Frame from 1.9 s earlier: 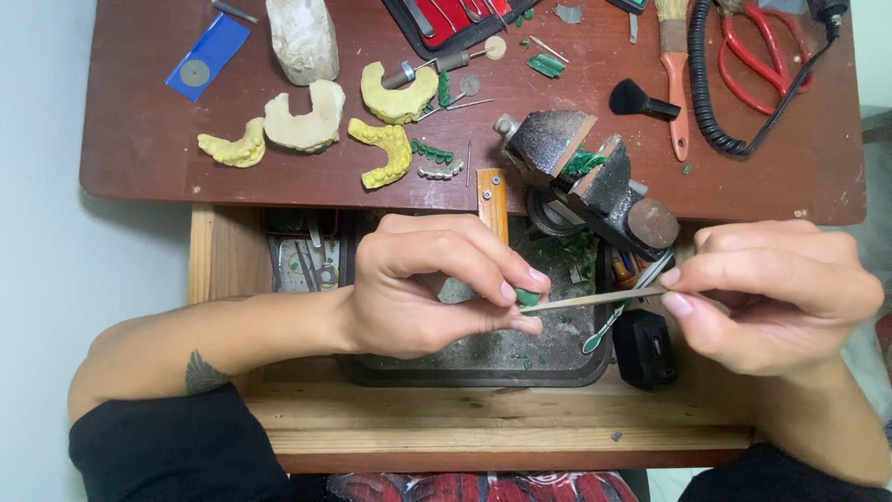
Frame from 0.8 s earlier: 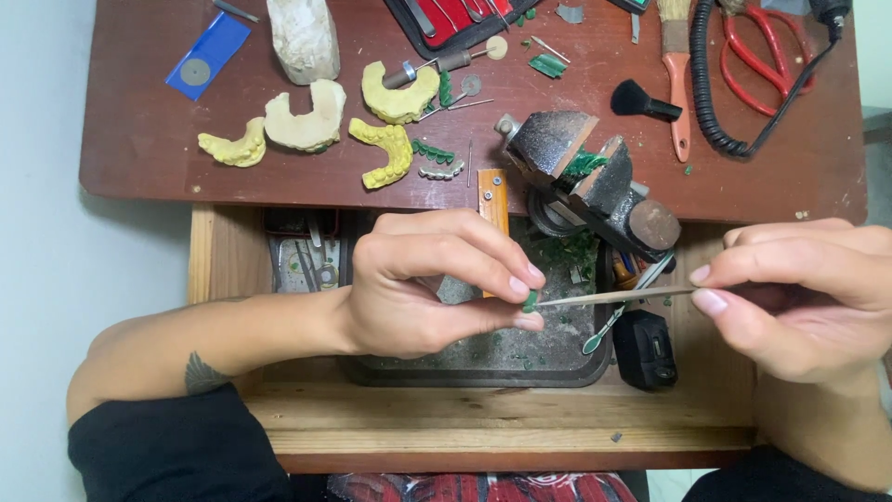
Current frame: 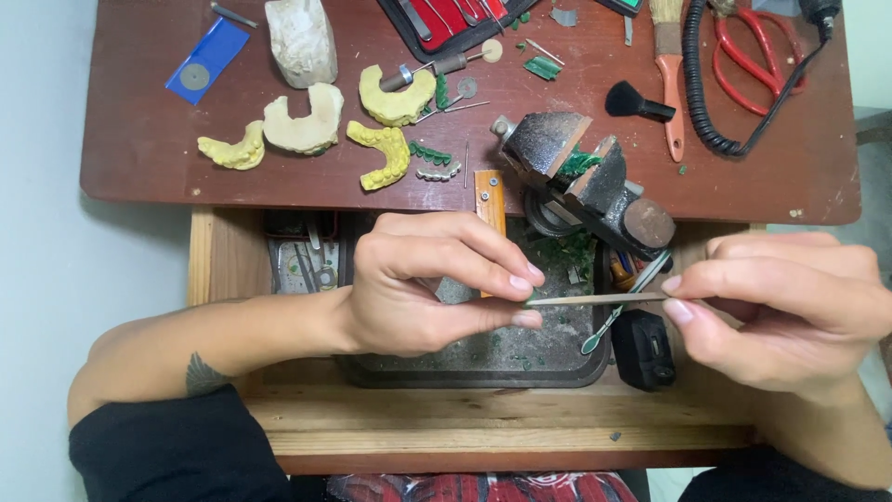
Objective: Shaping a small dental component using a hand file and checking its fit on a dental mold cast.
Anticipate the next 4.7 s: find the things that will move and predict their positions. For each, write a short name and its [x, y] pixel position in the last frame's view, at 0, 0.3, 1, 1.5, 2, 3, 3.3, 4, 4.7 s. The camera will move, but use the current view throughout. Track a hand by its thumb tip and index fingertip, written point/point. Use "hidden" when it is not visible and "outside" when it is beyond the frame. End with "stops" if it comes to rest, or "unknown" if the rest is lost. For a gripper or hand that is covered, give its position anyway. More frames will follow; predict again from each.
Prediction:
thin metal hand file: [613, 297] [617, 301] [611, 294] [613, 299] [613, 300] [631, 295] [629, 294] [617, 306] [632, 302]
left hand: [537, 322]/[522, 291] [536, 326]/[521, 295] [535, 324]/[513, 294] [537, 326]/[526, 297] [539, 327]/[525, 288] [532, 327]/[512, 285] [534, 327]/[514, 290] [536, 330]/[518, 294] [531, 328]/[517, 271]
right hand: [664, 289]/[677, 277] [680, 289]/[688, 276] [664, 284]/[677, 269] [664, 295]/[676, 281] [675, 287]/[684, 285] [703, 285]/[709, 276] [693, 281]/[699, 273] [674, 294]/[683, 285] [700, 300]/[710, 289]

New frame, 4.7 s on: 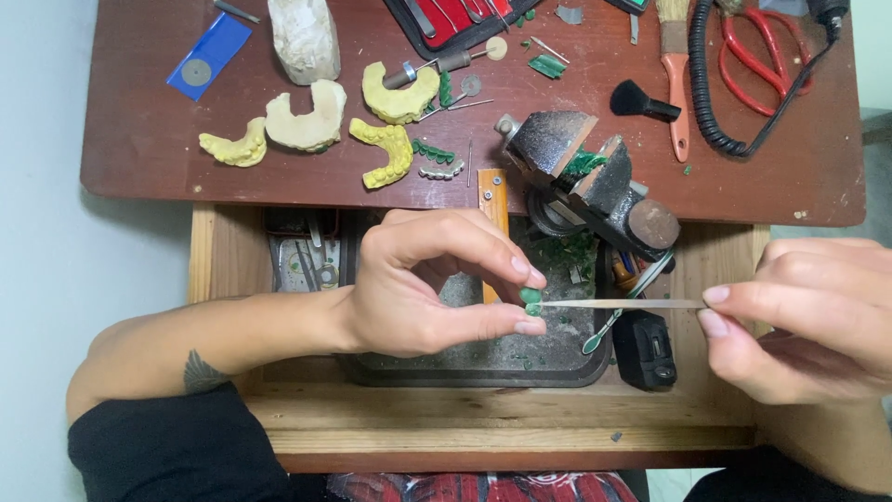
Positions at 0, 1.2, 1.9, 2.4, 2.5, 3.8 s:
left hand: [535, 330]/[521, 273] [541, 336]/[530, 287] [547, 327]/[536, 289] [549, 326]/[539, 288] [548, 323]/[538, 286] [542, 323]/[525, 281]
right hand: [704, 302]/[715, 292] [695, 305]/[701, 296] [672, 311]/[681, 299] [666, 321]/[677, 306] [672, 325]/[685, 307] [711, 319]/[716, 297]

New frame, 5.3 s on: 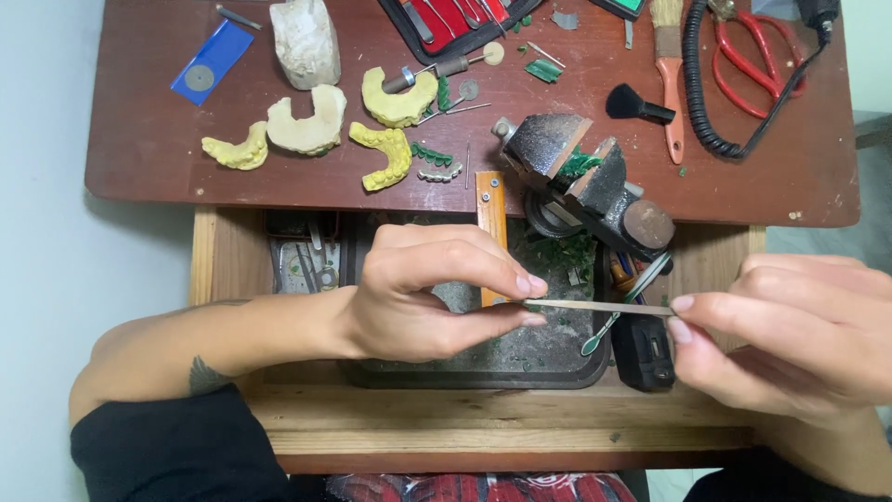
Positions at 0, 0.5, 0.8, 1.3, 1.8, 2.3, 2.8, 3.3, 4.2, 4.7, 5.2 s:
small green wax tooth piece: [531, 307] [526, 307] [526, 306] [534, 290] [538, 290] [536, 289] [535, 290] [535, 283] [535, 271] [534, 259] [532, 247]
thin metal hand file: [617, 307] [648, 298] [641, 302] [650, 297] [641, 302] [643, 292] [628, 295] [698, 90] [627, 160] stops
small black dusting brush: [638, 106] [638, 106] [638, 106] [638, 106] [638, 106] [638, 106] [638, 106] [638, 106] [647, 104] [583, 269] [572, 296]
left hand: [541, 322]/[527, 291] [540, 321]/[521, 292] [539, 327]/[521, 290] [526, 322]/[516, 262] [524, 319]/[526, 279] [523, 317]/[526, 277] [526, 318]/[532, 257] [540, 294]/[547, 285] [530, 296]/[525, 266] [517, 247]/[519, 232] [524, 265]/[521, 228]
right hand: [672, 318]/[686, 299] [725, 312]/[730, 291] [719, 312]/[724, 292] [724, 311]/[735, 293] [717, 310]/[721, 292] [706, 301]/[716, 284] [693, 293]/[702, 286] [712, 103]/[710, 100] [647, 121]/[654, 96] [581, 290]/[580, 260] [570, 311]/[560, 283]

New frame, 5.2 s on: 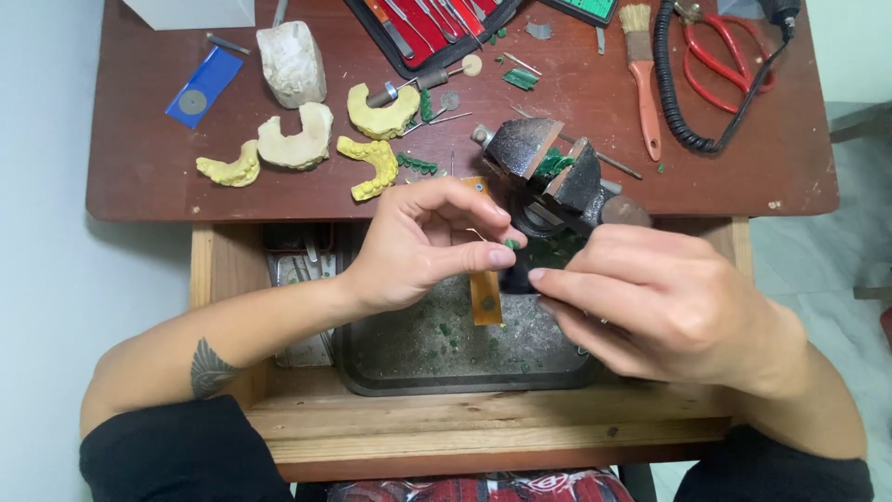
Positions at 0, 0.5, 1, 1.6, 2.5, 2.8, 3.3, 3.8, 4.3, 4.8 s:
small green wax tooth piece: [511, 244] [510, 240] hidden hidden [511, 248] [507, 253] [499, 242] [492, 231] [485, 221] [483, 201]
small black dusting brush: [530, 278] [532, 264] [529, 242] [517, 257] [516, 321] [563, 252] [508, 281] [512, 280] [632, 85] [594, 97]
left hand: [505, 262]/[500, 226] [502, 256]/[501, 218] [507, 261]/[497, 218] [502, 261]/[495, 227] [500, 259]/[499, 224] [501, 278]/[502, 245] [503, 274]/[504, 230] [509, 277]/[516, 235] [494, 238]/[485, 220] [480, 220]/[465, 183]
right hand: [547, 302]/[535, 274] [559, 286]/[557, 261] [561, 272]/[561, 248] [550, 287]/[553, 259] [546, 343]/[534, 320] [590, 263]/[614, 252] [553, 319]/[537, 294] [552, 312]/[542, 290] [631, 109]/[653, 92] [635, 75]/[642, 82]

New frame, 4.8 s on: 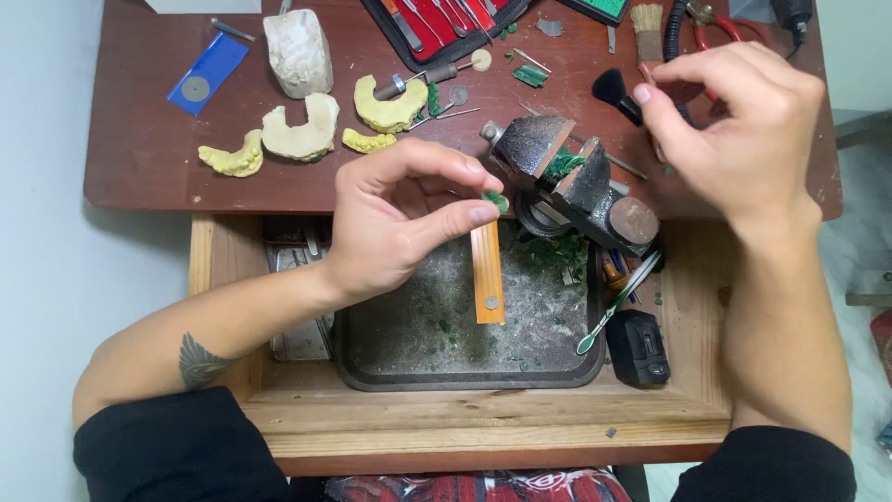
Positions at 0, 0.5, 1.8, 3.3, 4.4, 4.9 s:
small green wax tooth piece: [495, 201] [492, 223] [571, 219] [518, 279] [518, 284] [511, 296]
bright yellow dental arch cast: [374, 142] [374, 142] [386, 167] [498, 269] [496, 285] [491, 288]
left hand: [491, 219]/[477, 182] [491, 243]/[473, 221] [436, 178]/[406, 151] [480, 299]/[499, 259] [504, 344]/[482, 283] [506, 347]/[479, 297]
right hand: [649, 77]/[656, 83] [491, 228]/[494, 205] [589, 234]/[594, 219] [552, 295]/[528, 275] [533, 305]/[528, 284] [527, 312]/[529, 302]

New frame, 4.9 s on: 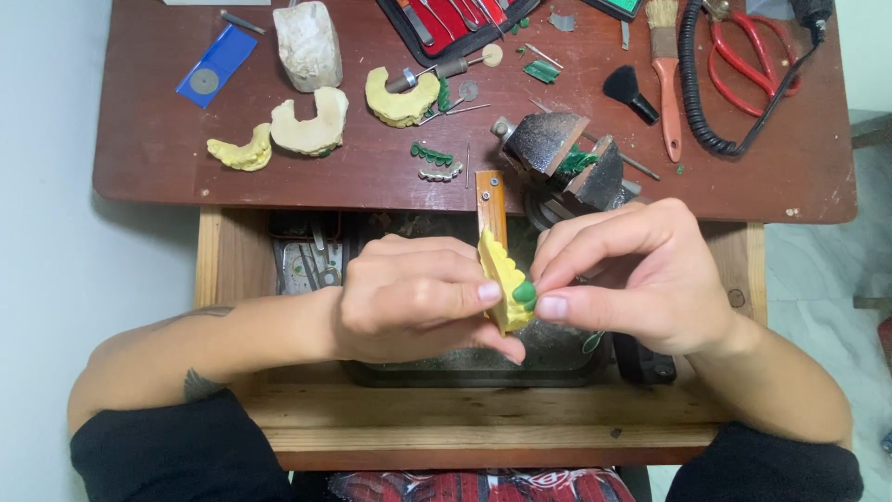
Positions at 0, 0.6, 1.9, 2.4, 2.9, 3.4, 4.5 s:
small green wax tooth piece: [524, 294] [539, 326] [535, 342] [540, 336] [551, 338] [548, 330] [539, 320]
bright yellow dental arch cast: [506, 286] [528, 310] [527, 322] [528, 324] [537, 316] [523, 312] [511, 299]
left hand: [518, 345]/[492, 294] [481, 326]/[517, 300] [485, 323]/[527, 312] [495, 326]/[527, 308] [515, 371]/[524, 320] [509, 390]/[517, 333] [513, 322]/[512, 322]
right hand: [540, 310]/[541, 300] [547, 331]/[588, 268] [531, 344]/[550, 304] [541, 342]/[556, 300] [555, 343]/[570, 313] [571, 332]/[560, 323] [550, 332]/[572, 324]

